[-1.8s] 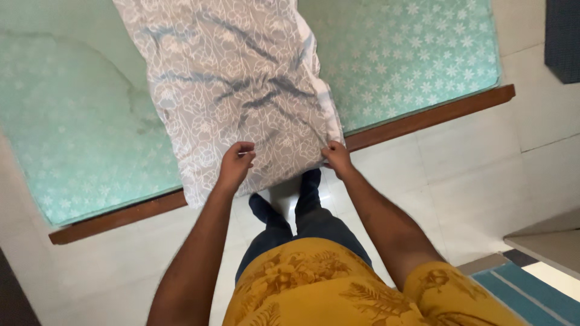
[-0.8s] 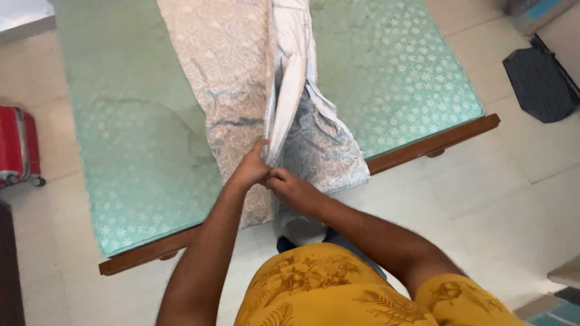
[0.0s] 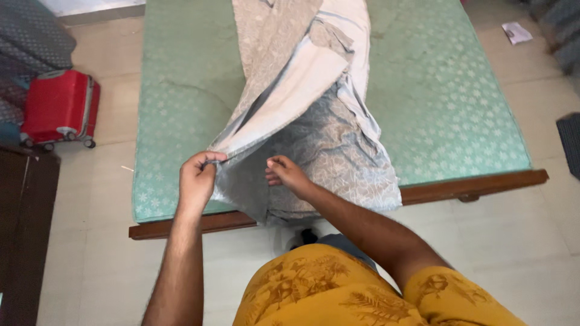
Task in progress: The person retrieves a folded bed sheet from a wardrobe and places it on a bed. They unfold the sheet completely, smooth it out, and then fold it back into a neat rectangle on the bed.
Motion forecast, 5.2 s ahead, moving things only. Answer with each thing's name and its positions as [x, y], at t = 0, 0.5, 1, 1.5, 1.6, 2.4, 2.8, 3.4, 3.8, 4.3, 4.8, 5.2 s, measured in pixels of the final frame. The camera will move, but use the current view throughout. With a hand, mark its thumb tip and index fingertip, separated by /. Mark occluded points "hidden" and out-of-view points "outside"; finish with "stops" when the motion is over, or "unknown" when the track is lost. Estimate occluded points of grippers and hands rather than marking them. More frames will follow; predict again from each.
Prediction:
grey floral bed sheet: [313, 104] [304, 103] [290, 90] [280, 104] [275, 118] [243, 138] [240, 143] [231, 145] [242, 143] [228, 128] [250, 145] [255, 143]
left hand: [213, 165]/[224, 156] [223, 198]/[229, 187] [211, 216]/[214, 204] [149, 237]/[154, 224] [129, 252]/[135, 238] [67, 298]/[76, 284] [63, 277]/[74, 269] [95, 258]/[102, 252] [116, 244]/[123, 238] [105, 240]/[116, 236] [129, 241]/[139, 238] [138, 235]/[151, 229]
right hand: [271, 161]/[269, 161] [244, 143]/[258, 133] [225, 141]/[239, 120] [196, 143]/[200, 111] [188, 148]/[194, 116] [159, 164]/[173, 148] [130, 211]/[131, 199] [81, 278]/[89, 262] [108, 253]/[101, 247] [105, 250]/[103, 244] [117, 255]/[116, 250] [123, 258]/[127, 253]

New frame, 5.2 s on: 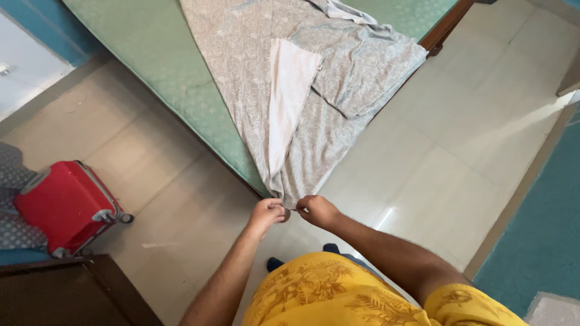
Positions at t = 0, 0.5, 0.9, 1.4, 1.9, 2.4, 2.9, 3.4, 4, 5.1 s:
grey floral bed sheet: [304, 63] [298, 29] stops
left hand: [280, 208]/[281, 201] [263, 183]/[261, 172] [229, 162]/[226, 142] [166, 205]/[178, 165] [84, 255]/[116, 198] outside/[37, 217] outside/[5, 227] outside/[7, 203] outside/[12, 149] outside
right hand: [301, 212]/[299, 209] [331, 179]/[331, 165] [382, 125]/[381, 106] [403, 93]/[395, 72] [356, 82]/[356, 55] [296, 82]/[293, 65] [261, 67]/[244, 59] [249, 40]/[233, 35] [247, 11]/[232, 8] [226, 29]/[230, 26]

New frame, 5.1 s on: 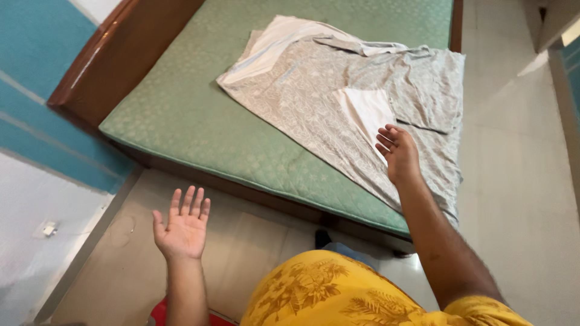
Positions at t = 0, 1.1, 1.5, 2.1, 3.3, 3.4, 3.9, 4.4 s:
grey floral bed sheet: [353, 100] [353, 100] [353, 100] [353, 100] [339, 76] [340, 73] [343, 74] [335, 88]
left hand: [152, 210]/[179, 190] [255, 107]/[263, 105] [291, 112]/[290, 110] [324, 106]/[329, 99] [330, 107]/[331, 107] [332, 107]/[334, 104] [319, 124]/[323, 118] [277, 131]/[281, 129]
right hand: [395, 132]/[388, 128] [380, 108]/[383, 104] [371, 113]/[374, 108] [373, 116]/[385, 105] [354, 104]/[364, 96] [343, 110]/[355, 99] [325, 131]/[323, 116] [303, 148]/[305, 131]

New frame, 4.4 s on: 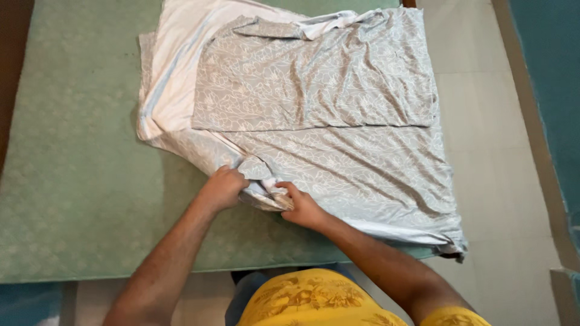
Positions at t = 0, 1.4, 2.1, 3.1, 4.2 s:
grey floral bed sheet: [308, 118] [299, 138] [319, 128] [310, 168] [309, 162]
left hand: [238, 194]/[243, 190] [230, 231]/[222, 228] [238, 220]/[237, 214] [230, 286]/[234, 258] [267, 286]/[271, 288]
right hand: [284, 213]/[278, 185] [296, 212]/[298, 210] [308, 214]/[314, 202] [273, 290]/[269, 278] [296, 286]/[298, 285]

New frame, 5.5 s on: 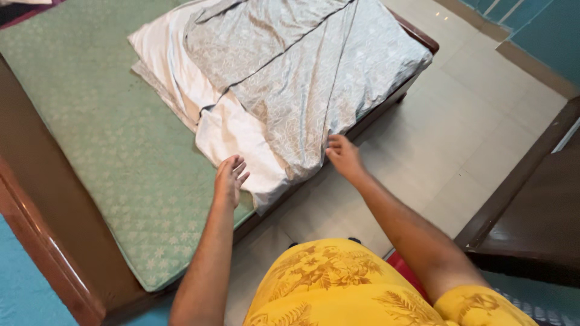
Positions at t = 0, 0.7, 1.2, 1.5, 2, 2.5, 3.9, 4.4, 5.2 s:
left hand: [230, 160]/[236, 157] [220, 102]/[236, 91] [295, 61]/[314, 54] [339, 40]/[360, 33] [389, 14]/[408, 13] outside outside outside outside
right hand: [328, 149]/[331, 137] [472, 112]/[454, 102] [576, 109]/[541, 94] outside/[578, 88] outside outside outside outside outside

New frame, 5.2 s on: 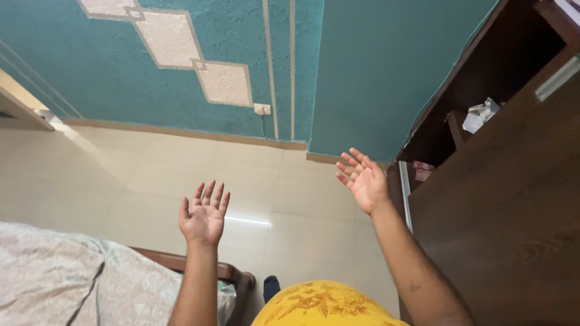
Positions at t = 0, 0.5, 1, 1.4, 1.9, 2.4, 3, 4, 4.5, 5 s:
left hand: [184, 197]/[202, 183] [170, 177]/[187, 164] [164, 172]/[177, 160] [166, 159]/[173, 149] [165, 150]/[168, 142] [152, 159]/[155, 150] [60, 203]/[64, 191] outside outside outside
right hand: [366, 157]/[351, 150] [340, 128]/[326, 126] [315, 96]/[302, 97] [292, 70]/[278, 74] [268, 54]/[255, 60] [245, 51]/[231, 60] [159, 61]/[148, 68] [42, 140]/[40, 149] outside outside

